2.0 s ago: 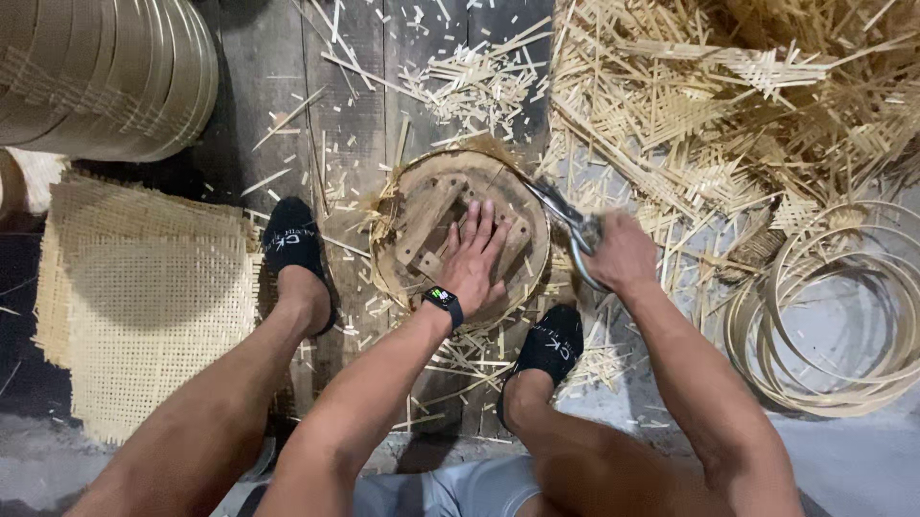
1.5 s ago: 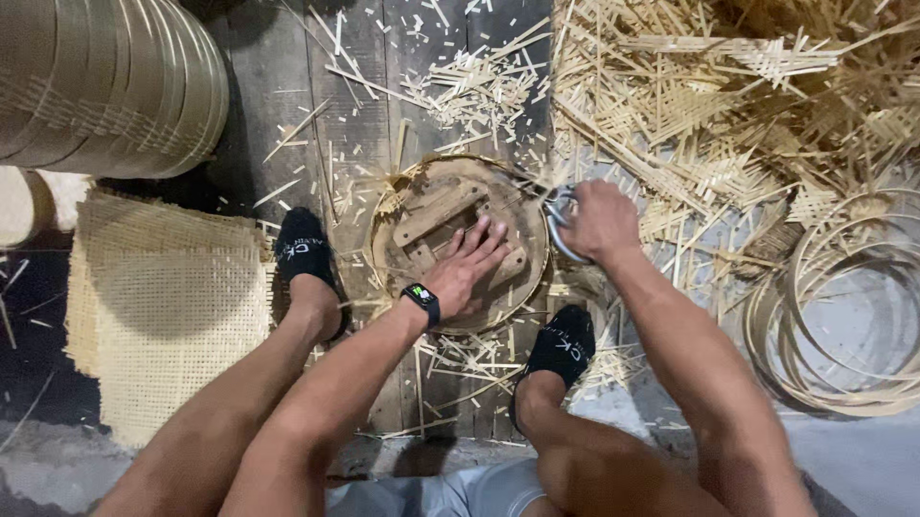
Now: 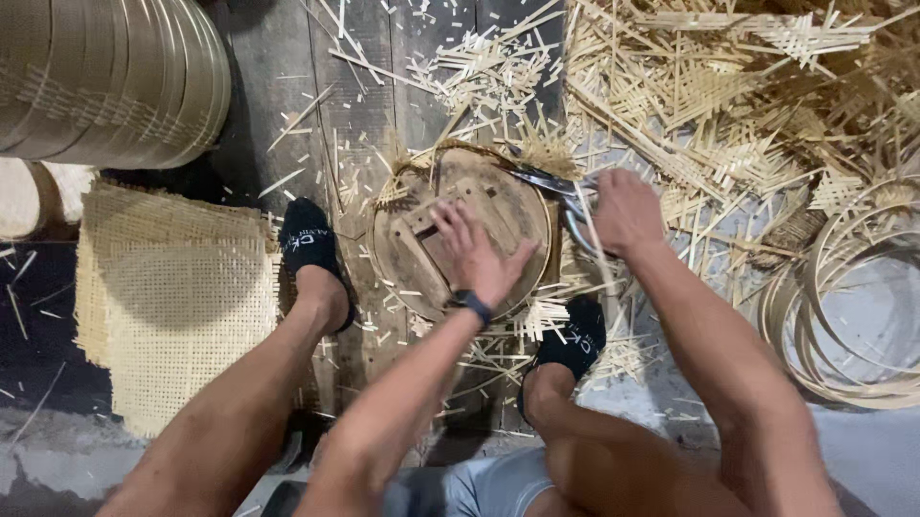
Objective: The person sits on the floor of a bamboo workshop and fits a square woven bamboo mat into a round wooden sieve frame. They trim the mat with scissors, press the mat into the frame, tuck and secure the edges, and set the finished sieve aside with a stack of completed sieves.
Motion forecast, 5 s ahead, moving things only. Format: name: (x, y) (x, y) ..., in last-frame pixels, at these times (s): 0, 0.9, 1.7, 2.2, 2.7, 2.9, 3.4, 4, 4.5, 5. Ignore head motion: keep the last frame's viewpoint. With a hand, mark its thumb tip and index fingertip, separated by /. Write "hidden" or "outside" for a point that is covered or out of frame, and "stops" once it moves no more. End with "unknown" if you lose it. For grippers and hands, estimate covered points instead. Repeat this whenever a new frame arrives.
large metal scissors: (569, 195) (570, 190) (580, 198) (558, 187) (571, 196) (660, 170) (673, 201) stops
round wooden mold with handle frame: (464, 234) (469, 233) (465, 232) (465, 235) (466, 238) (465, 240) (477, 247) (468, 244) (471, 243) (485, 217)
round woven bamboo sieve: (464, 236) (469, 235) (465, 233) (465, 237) (466, 239) (465, 241) (477, 249) (468, 246) (471, 244) (485, 219)
left hand: (525, 249)/(458, 203) (505, 297)/(500, 220) (522, 259)/(479, 208) (504, 289)/(487, 223) (491, 302)/(487, 236) (479, 239)/(470, 219) (482, 159)/(467, 164) (409, 191)/(399, 186) (384, 220)/(375, 232) (407, 253)/(409, 264)
right hand: (580, 208)/(608, 193) (584, 215)/(608, 183) (595, 219)/(612, 212) (584, 214)/(599, 204) (581, 199)/(594, 199) (639, 210)/(666, 199) (550, 253)/(555, 249) (592, 244)/(587, 246) (551, 275)/(557, 279) (571, 246)/(573, 244)

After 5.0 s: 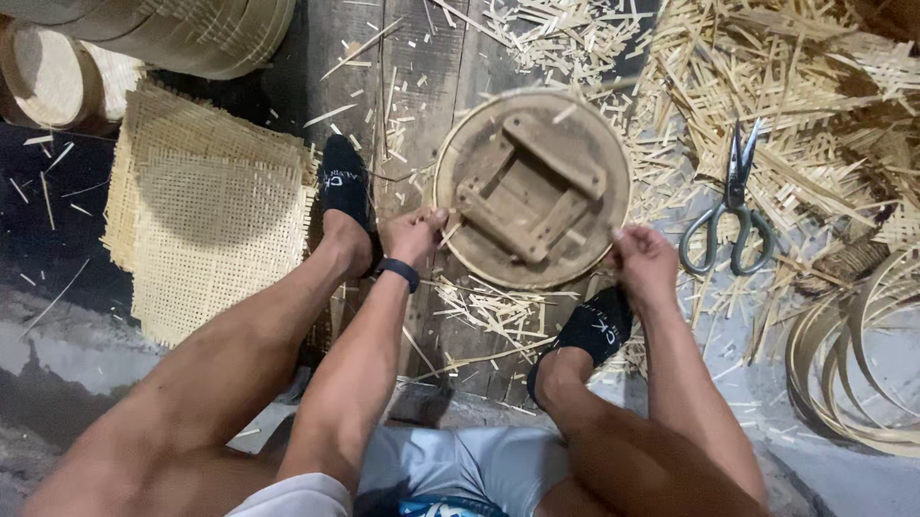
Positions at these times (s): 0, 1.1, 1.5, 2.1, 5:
round wooden mold with handle frame: (532, 188) (532, 178) (540, 145) (570, 222) (502, 166)
round woven bamboo sieve: (532, 190) (532, 179) (505, 136) (444, 115) hidden
left hand: (442, 212)/(441, 224) (475, 257)/(470, 259) (485, 235)/(453, 200) (317, 44)/(346, 77) (122, 16)/outside
right hand: (614, 233)/(616, 232) (595, 244)/(611, 240) (525, 175)/(541, 153) (629, 233)/(591, 214) (568, 267)/(575, 271)

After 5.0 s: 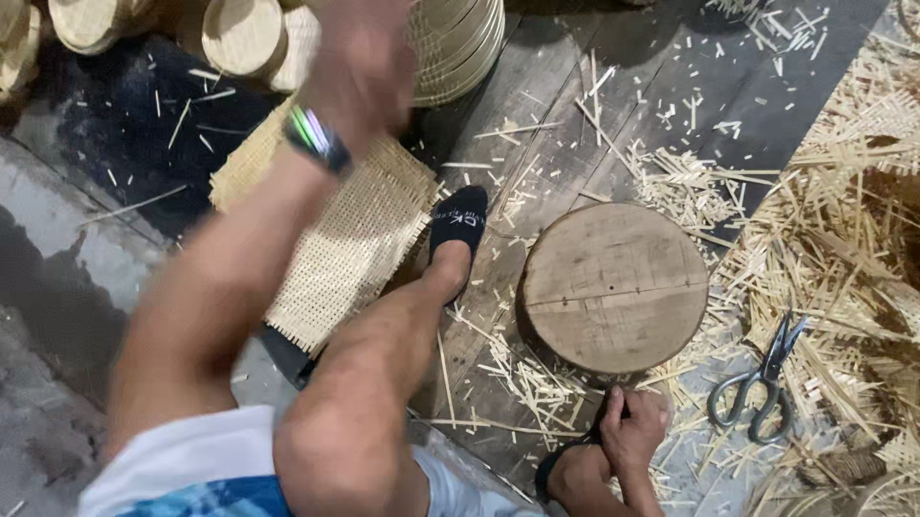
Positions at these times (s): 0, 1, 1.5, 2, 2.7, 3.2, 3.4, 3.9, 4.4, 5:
square woven bamboo mat: (342, 237) (624, 301) (597, 298) (652, 354) (558, 284) (614, 315) stops
thin bamboo hoop: hidden hidden hidden hidden hidden outside outside (693, 407) (696, 513) (697, 401)
left hand: (395, 69)/outside (574, 415)/(609, 392) (522, 273)/(511, 261) (593, 407)/(602, 401) (502, 265)/(488, 249) (650, 313)/(648, 285) (749, 316)/(766, 338) (585, 270)/(556, 297) (657, 319)/(640, 402) (631, 282)/(648, 319)
right hand: (615, 390)/(618, 396) (673, 362)/(676, 352) (624, 355)/(667, 337) (579, 358)/(605, 322) (781, 468)/(831, 491) outside outside (883, 366)/(891, 430) (616, 386)/(691, 388) outside

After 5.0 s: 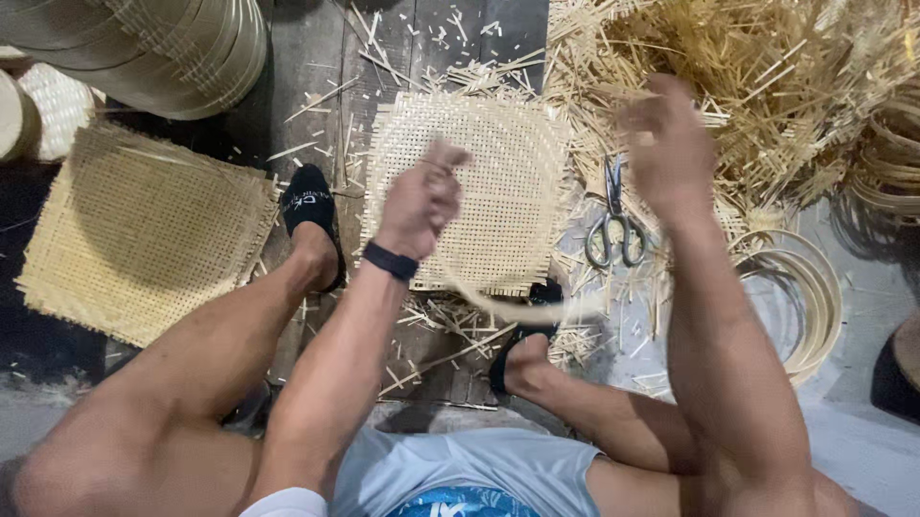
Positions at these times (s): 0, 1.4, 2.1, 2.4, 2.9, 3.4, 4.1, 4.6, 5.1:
square woven bamboo mat: (466, 192) (466, 192) (466, 192) (466, 192) (466, 198) (460, 189) (459, 206) stops
thin bamboo hoop: (525, 208) (460, 199) (457, 201) (459, 201) (463, 190) (460, 186) (459, 205) (455, 211) (458, 203)
left hand: (433, 140)/(465, 168) (379, 197)/(372, 184) (379, 207)/(374, 193) (380, 208)/(376, 195) (458, 127)/(452, 128) (459, 120)/(455, 133) (460, 125)/(441, 146) (457, 131)/(440, 150) (385, 159)/(388, 191)
right hand: (630, 89)/(631, 86) (541, 208)/(544, 190) (539, 191)/(545, 189) (539, 191)/(545, 190) (435, 291)/(429, 237) (487, 143)/(490, 127) (523, 160)/(518, 183) (527, 167)/(518, 205) (403, 132)/(446, 152)

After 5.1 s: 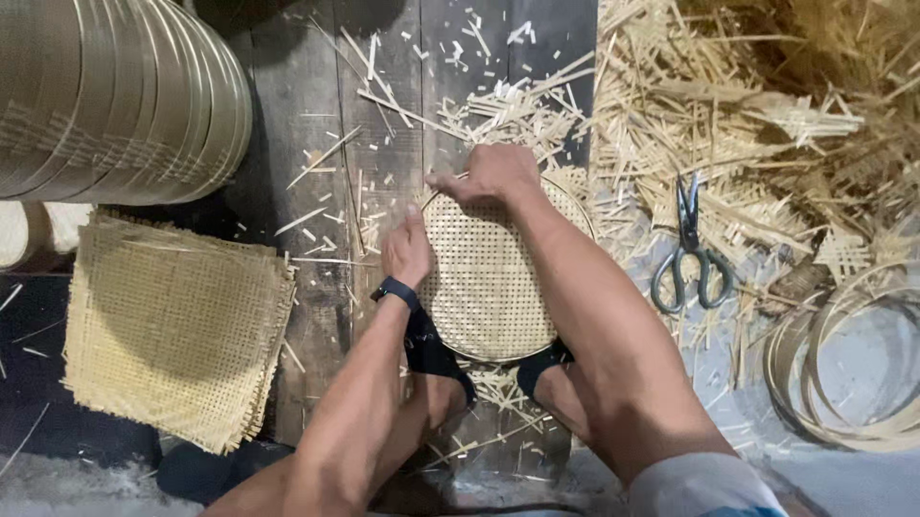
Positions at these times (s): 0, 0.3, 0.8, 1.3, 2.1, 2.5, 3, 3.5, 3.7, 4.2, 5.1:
large metal scissors: (689, 244) (689, 244) (689, 244) (689, 244) (680, 243) (672, 289) (598, 298) (643, 289) (613, 269) (621, 267) (595, 261)
round wooden mold with handle frame: hidden hidden hidden hidden (509, 264) (498, 267) (495, 269) (491, 268) (491, 270) stops
square woven bamboo mat: (500, 270) (498, 269) (498, 269) (493, 239) (509, 268) (497, 269) (494, 272) stops
thin bamboo hoop: (503, 269) (499, 269) (499, 269) (494, 243) (510, 267) (499, 269) (495, 272) (491, 270) (492, 273) stops
left hand: (413, 205)/(421, 231) (412, 193)/(419, 220) (342, 236)/(356, 262) (374, 224)/(389, 232) (493, 285)/(465, 241) (561, 279)/(505, 224) (560, 289)/(512, 227) (531, 308)/(519, 243) (529, 316)/(523, 247) (509, 336)/(535, 270) (537, 319)/(502, 257)
right hand: (430, 181)/(484, 188) (455, 170)/(478, 139) (710, 336)/(723, 311) (599, 245)/(601, 249) (667, 284)/(701, 269) (659, 322)/(663, 321) (569, 305)/(578, 315) (623, 300)/(647, 283) (612, 291)/(634, 277) (611, 274)/(635, 265) (597, 279)/(637, 265)

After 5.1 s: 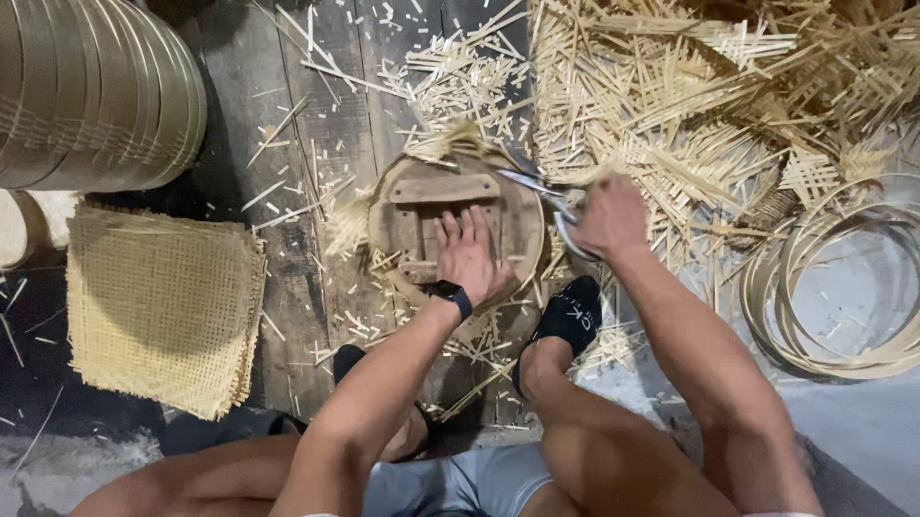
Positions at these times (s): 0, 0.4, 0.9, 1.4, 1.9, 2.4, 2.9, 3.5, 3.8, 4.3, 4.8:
large metal scissors: (555, 197) (545, 192) (547, 187) (557, 193) (552, 190) (545, 190) (574, 192) (550, 187) (564, 192) (538, 191) (679, 174)
round wooden mold with handle frame: (457, 225) (454, 228) (455, 232) (450, 235) (449, 231) (457, 238) (447, 233) (458, 235) (454, 235) (450, 241) (447, 246)
thin bamboo hoop: (457, 227) (454, 229) (455, 234) (450, 237) (449, 232) (457, 238) (447, 233) (458, 235) (454, 235) (450, 241) (447, 246)
left hand: (508, 265)/(468, 206) (498, 277)/(470, 213) (474, 280)/(474, 222) (476, 265)/(451, 203) (499, 270)/(471, 196) (478, 299)/(495, 227) (483, 282)/(459, 212) (494, 301)/(486, 236) (467, 312)/(484, 248) (447, 303)/(477, 267) (448, 210)/(435, 221)
right hand: (563, 219)/(603, 201) (566, 218)/(593, 213) (572, 206)/(589, 197) (577, 206)/(590, 194) (558, 208)/(586, 181) (581, 215)/(594, 197) (589, 205)/(605, 206) (565, 208)/(603, 202) (563, 212)/(586, 190) (560, 210)/(580, 183) (645, 217)/(700, 196)

